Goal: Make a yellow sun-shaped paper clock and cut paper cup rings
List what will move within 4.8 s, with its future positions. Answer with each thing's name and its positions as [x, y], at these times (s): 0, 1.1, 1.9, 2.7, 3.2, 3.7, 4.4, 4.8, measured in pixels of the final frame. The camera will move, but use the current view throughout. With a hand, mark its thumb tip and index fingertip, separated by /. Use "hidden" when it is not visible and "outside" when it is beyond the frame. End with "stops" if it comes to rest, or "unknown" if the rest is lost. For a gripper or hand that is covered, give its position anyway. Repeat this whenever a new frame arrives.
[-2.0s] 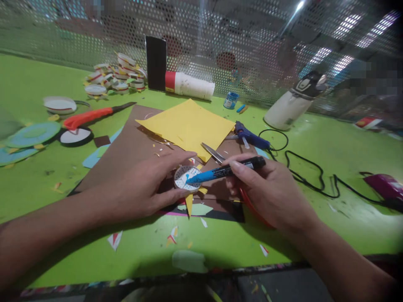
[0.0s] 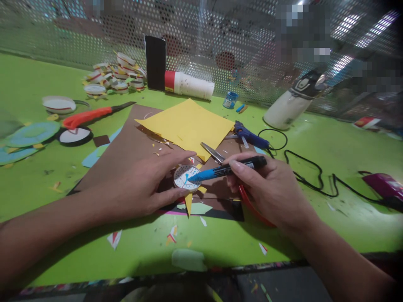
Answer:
black pen with blue-painted tip: [227, 169] [226, 167] [227, 169] [243, 147] [250, 77] [250, 77] [237, 86] [235, 91]
left hand: [191, 190]/[198, 161] [189, 190]/[197, 161] [189, 190]/[197, 161] [187, 187]/[200, 158] [183, 190]/[196, 164] [181, 190]/[195, 161] [179, 164]/[193, 162] [181, 187]/[196, 155]
right hand: [230, 163]/[226, 165] [230, 163]/[225, 163] [231, 162]/[226, 164] [257, 142]/[247, 144] [251, 58]/[251, 75] [251, 67]/[256, 67] [235, 81]/[240, 81] [227, 80]/[230, 77]

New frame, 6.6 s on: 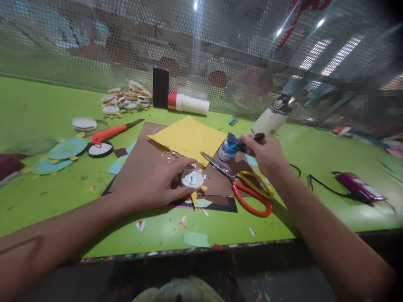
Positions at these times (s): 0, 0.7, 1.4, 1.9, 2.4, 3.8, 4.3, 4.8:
black pen with blue-painted tip: [247, 140] [233, 155] [223, 166] [222, 168] stops
right hand: [240, 135]/[241, 139] [236, 149]/[233, 152] [224, 162]/[220, 164] [223, 165]/[220, 166] stops

